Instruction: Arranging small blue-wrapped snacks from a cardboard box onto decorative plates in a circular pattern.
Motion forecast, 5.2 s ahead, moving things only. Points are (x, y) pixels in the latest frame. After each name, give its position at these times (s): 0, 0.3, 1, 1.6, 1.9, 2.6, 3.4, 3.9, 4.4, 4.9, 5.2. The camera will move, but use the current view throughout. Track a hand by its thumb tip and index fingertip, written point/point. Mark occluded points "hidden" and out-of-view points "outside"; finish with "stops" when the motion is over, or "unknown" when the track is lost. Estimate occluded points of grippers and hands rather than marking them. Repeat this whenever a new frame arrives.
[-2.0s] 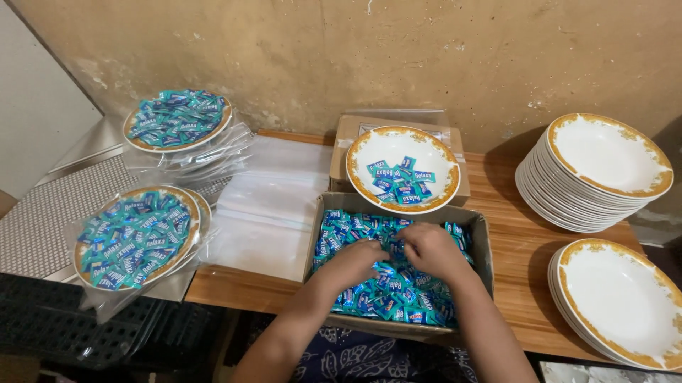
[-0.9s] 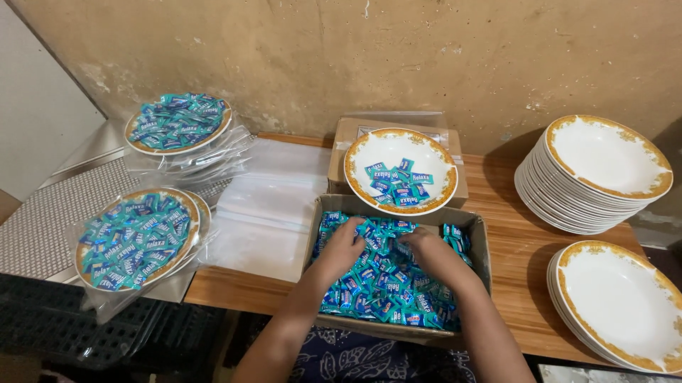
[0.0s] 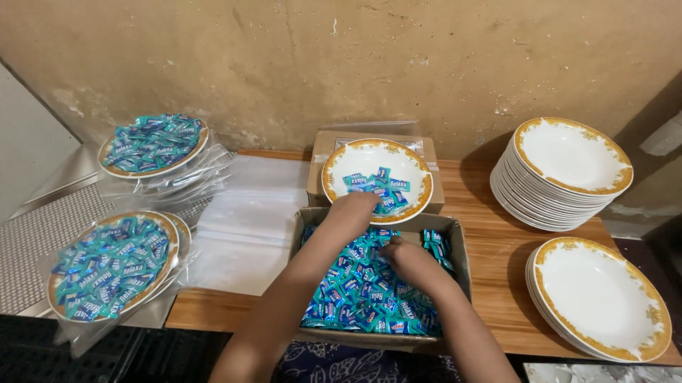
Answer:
blue-wrapped candy: hidden hidden (383, 251) (381, 247) (405, 221) (401, 205) hidden hidden hidden hidden hidden
blue-wrapped candy: hidden hidden hidden (354, 250) (357, 254) (357, 254) (356, 245) (349, 221) (364, 212) stops
left hand: (366, 209)/(378, 200) (371, 203)/(382, 192) (352, 263)/(356, 263) (349, 252)/(354, 247) (349, 255)/(355, 249) (349, 254)/(355, 250) (353, 248)/(359, 242) (345, 227)/(352, 216) (358, 213)/(370, 208) (358, 257)/(363, 249) (342, 265)/(351, 258)
right hand: (392, 257)/(382, 255) (393, 256)/(384, 254) (393, 253)/(385, 255) (399, 237)/(388, 241) (423, 222)/(414, 221) (420, 214)/(408, 204) (399, 268)/(389, 253) (401, 251)/(389, 251) (395, 263)/(392, 261) (392, 261)/(392, 255) (392, 257)/(389, 252)

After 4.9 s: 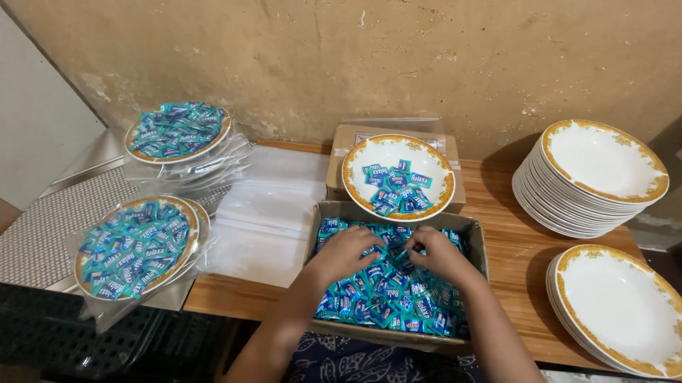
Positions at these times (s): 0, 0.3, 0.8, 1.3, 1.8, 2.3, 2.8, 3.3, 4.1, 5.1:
blue-wrapped candy: (404, 253) (402, 252) (397, 249) (432, 209) (421, 211) hidden hidden hidden hidden hidden
blue-wrapped candy: hidden hidden (348, 236) (358, 250) (359, 252) (360, 252) (359, 252) (365, 263) (361, 223) hidden
left hand: (377, 252)/(382, 244) (359, 259)/(368, 253) (354, 242)/(364, 230) (353, 252)/(365, 250) (354, 253)/(365, 253) (358, 252)/(365, 250) (357, 254)/(364, 250) (356, 277)/(373, 263) (361, 228)/(365, 216) (369, 292)/(377, 264)
right hand: (410, 257)/(410, 252) (410, 254)/(407, 249) (409, 250)/(402, 244) (443, 213)/(439, 209) (433, 213)/(420, 212) (399, 228)/(394, 207) (376, 217)/(386, 199) (389, 305)/(394, 267) (415, 284)/(406, 272) (416, 281)/(412, 268)

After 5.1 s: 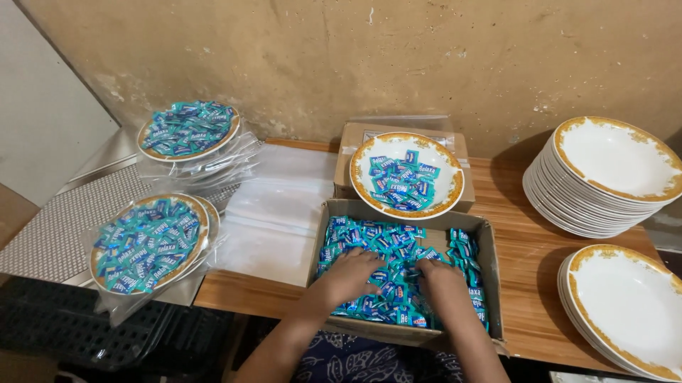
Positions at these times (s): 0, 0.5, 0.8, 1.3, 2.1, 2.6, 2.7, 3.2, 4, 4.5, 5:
blue-wrapped candy: hidden (418, 260) (420, 256) (423, 255) (396, 193) hidden hidden hidden hidden hidden hidden
blue-wrapped candy: hidden (377, 254) (364, 242) (368, 246) (367, 254) (366, 252) (366, 252) (367, 252) (385, 227) (395, 195) hidden
left hand: (376, 292)/(384, 263) (374, 262)/(377, 252) (365, 246)/(368, 239) (368, 255)/(370, 244) (369, 261)/(372, 249) (368, 261)/(372, 250) (368, 260)/(373, 249) (366, 259)/(373, 248) (378, 230)/(389, 220) (388, 201)/(398, 190) (375, 259)/(382, 244)
right hand: (424, 281)/(420, 268) (422, 269)/(422, 258) (426, 265)/(421, 255) (431, 265)/(432, 256) (390, 203)/(393, 194) (370, 195)/(381, 180) (378, 205)/(381, 184) (394, 312)/(398, 267) (422, 271)/(413, 253) stops

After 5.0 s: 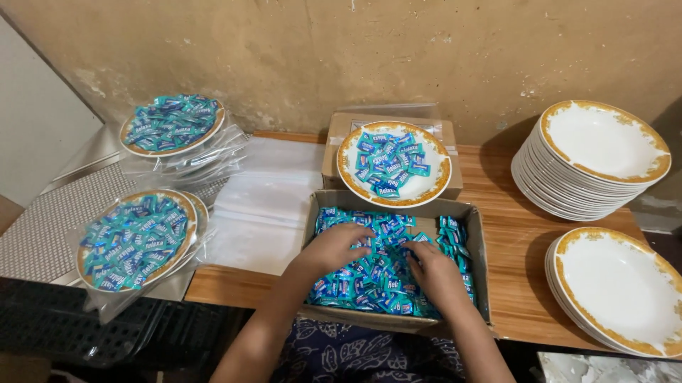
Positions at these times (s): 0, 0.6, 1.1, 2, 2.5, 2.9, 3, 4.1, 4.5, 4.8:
blue-wrapped candy: (405, 246) (406, 247) (407, 218) (381, 182) hidden hidden hidden hidden hidden hidden
left hand: (364, 248)/(372, 234) (363, 244)/(364, 234) (352, 247)/(358, 236) (350, 246)/(365, 238) (351, 248)/(363, 232) (351, 249)/(364, 235) (352, 249)/(364, 235) (351, 249)/(363, 236) (355, 249)/(362, 234) (356, 248)/(362, 234)
right hand: (412, 261)/(403, 246) (415, 259)/(404, 244) (417, 222)/(409, 214) (375, 191)/(378, 179) (365, 184)/(380, 167) (365, 194)/(379, 183) (362, 196)/(377, 185) (390, 234)/(394, 240) (409, 310)/(405, 270) (417, 274)/(411, 258)

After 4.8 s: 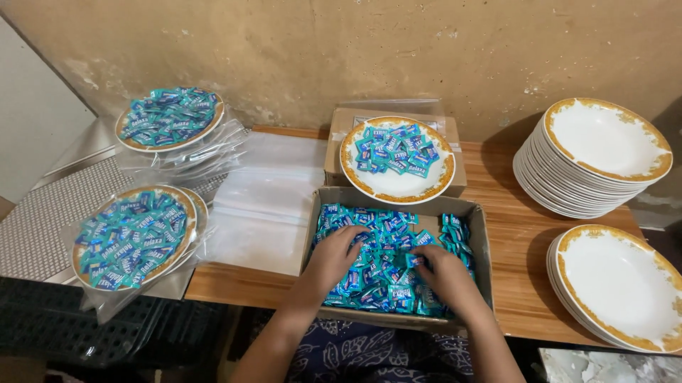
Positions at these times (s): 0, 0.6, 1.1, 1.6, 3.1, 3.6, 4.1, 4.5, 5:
blue-wrapped candy: (362, 236) (364, 231) (379, 184) (385, 184) (385, 184) (385, 184) hidden hidden hidden
blue-wrapped candy: (412, 260) (403, 260) (408, 263) (415, 259) (417, 250) (415, 190) (405, 183) stops
left hand: (360, 245)/(366, 231) (364, 238)/(371, 227) (372, 194)/(379, 175) (374, 283)/(382, 257) (349, 238)/(355, 219) (355, 242)/(354, 217) (352, 240)/(351, 216) stops
right hand: (421, 272)/(414, 255) (406, 276)/(409, 271) (407, 279)/(415, 271) (410, 271)/(417, 257) (423, 257)/(416, 242) (422, 196)/(417, 191) (413, 215)/(415, 211) (400, 289)/(392, 261) (420, 247)/(415, 237)

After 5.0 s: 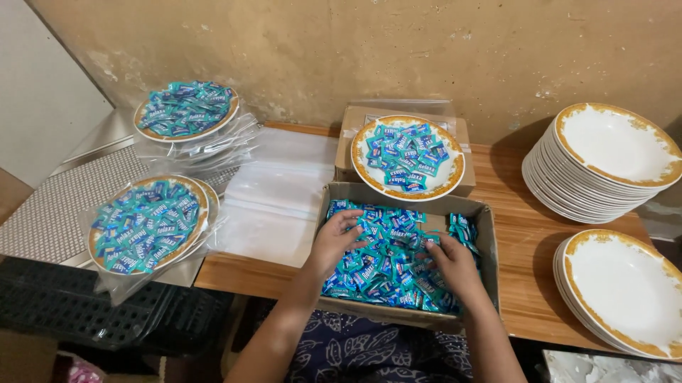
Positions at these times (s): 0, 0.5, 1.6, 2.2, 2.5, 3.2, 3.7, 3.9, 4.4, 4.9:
blue-wrapped candy: (363, 222) (388, 189) hidden hidden hidden hidden hidden hidden hidden hidden
blue-wrapped candy: (429, 237) (430, 240) (428, 241) (428, 242) (429, 239) (427, 186) (413, 186) stops
blue-wrapped candy: hidden hidden hidden (376, 260) (365, 234) (361, 234) (358, 235) (358, 236) (358, 232) (357, 228)
left hand: (361, 231)/(362, 212) (378, 193)/(390, 183) (375, 262)/(383, 251) (374, 267)/(380, 256) (370, 239)/(369, 232) (365, 240)/(367, 228) (361, 242)/(367, 225) (361, 243)/(368, 227) (361, 241)/(367, 225) (361, 234)/(363, 220)
right hand: (427, 246)/(422, 236) (426, 248)/(421, 236) (428, 249)/(423, 237) (427, 250)/(423, 238) (428, 248)/(424, 238) (427, 190)/(428, 184) (417, 236)/(415, 225) (401, 282)/(402, 243) (415, 251)/(415, 242) (421, 244)/(420, 236)

